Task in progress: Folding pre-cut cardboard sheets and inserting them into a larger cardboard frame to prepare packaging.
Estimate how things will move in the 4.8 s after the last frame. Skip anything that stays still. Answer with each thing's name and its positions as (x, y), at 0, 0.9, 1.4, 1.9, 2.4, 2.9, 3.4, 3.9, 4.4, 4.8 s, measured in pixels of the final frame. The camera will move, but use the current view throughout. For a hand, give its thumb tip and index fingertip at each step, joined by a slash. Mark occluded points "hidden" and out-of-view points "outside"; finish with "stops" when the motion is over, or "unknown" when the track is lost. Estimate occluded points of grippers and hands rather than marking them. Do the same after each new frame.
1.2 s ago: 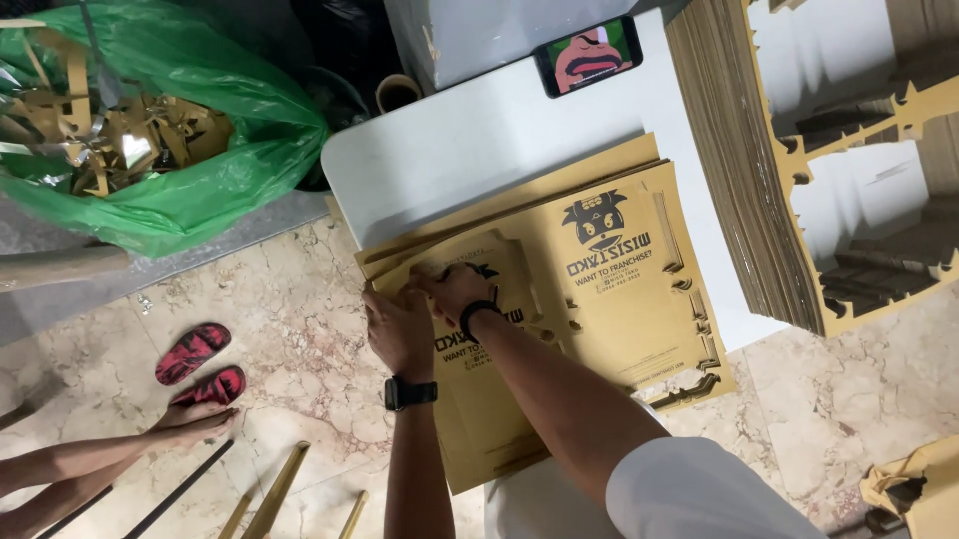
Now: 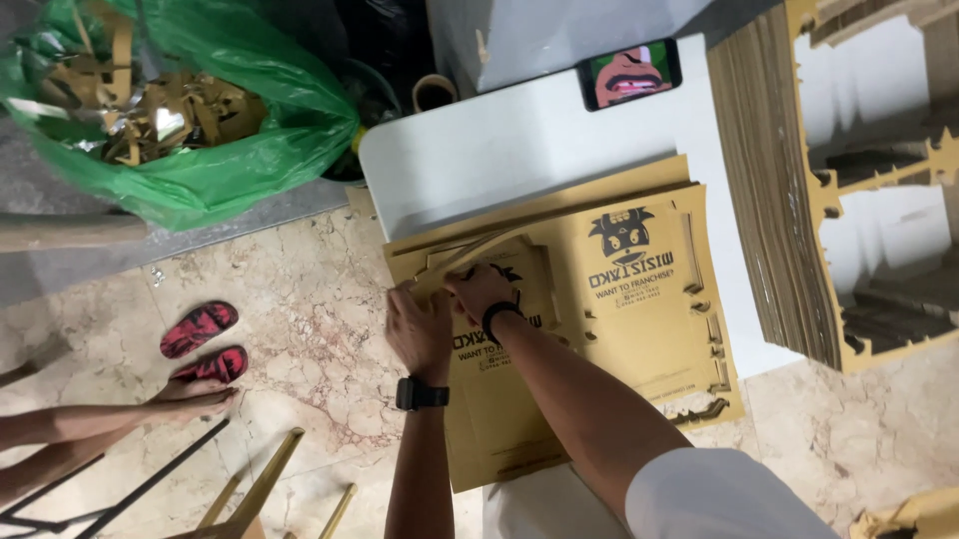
left hand: (441, 295)/(413, 290) (431, 283)/(390, 271) (432, 280)/(397, 255) (427, 280)/(399, 258) (428, 312)/(405, 284) (446, 310)/(411, 289) (441, 322)/(440, 320) (414, 307)/(434, 328) (429, 311)/(427, 339) (435, 327)/(430, 356)
right hand: (430, 286)/(462, 308) (429, 281)/(452, 311) (431, 275)/(459, 301) (428, 273)/(457, 305) (441, 279)/(461, 304) (435, 283)/(459, 310) (462, 361)/(475, 371) (443, 368)/(466, 384) (444, 367)/(460, 375) (450, 367)/(460, 372)

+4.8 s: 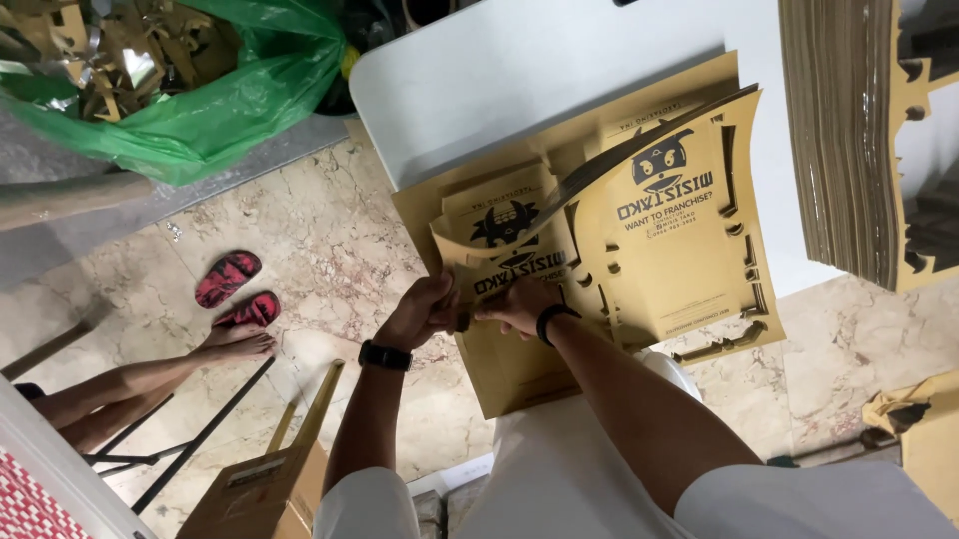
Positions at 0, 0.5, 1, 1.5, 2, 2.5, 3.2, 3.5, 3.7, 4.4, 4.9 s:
printed pre-cut brown cardboard sheets: (605, 258) (612, 256) (612, 266) (605, 271) (603, 278) (598, 274) (612, 280) (607, 266) (606, 268) (587, 270) (592, 265)
left hand: (454, 274)/(453, 303) (479, 304)/(491, 323) (409, 300)/(403, 283) (468, 345)/(457, 336) (460, 330)/(445, 327) (471, 351)/(467, 360) (479, 349)/(454, 351) (481, 367)/(466, 364) (478, 364)/(462, 367) (476, 396)/(452, 401) (551, 365)/(550, 361)
right hand: (474, 312)/(484, 314) (476, 304)/(500, 327) (475, 308)/(492, 311) (483, 329)/(507, 345) (477, 363)/(511, 374) (486, 355)/(499, 363) (481, 360)/(506, 371) (496, 365)/(511, 362) (492, 397)/(509, 388) (492, 373)/(512, 382) (550, 362)/(541, 342)

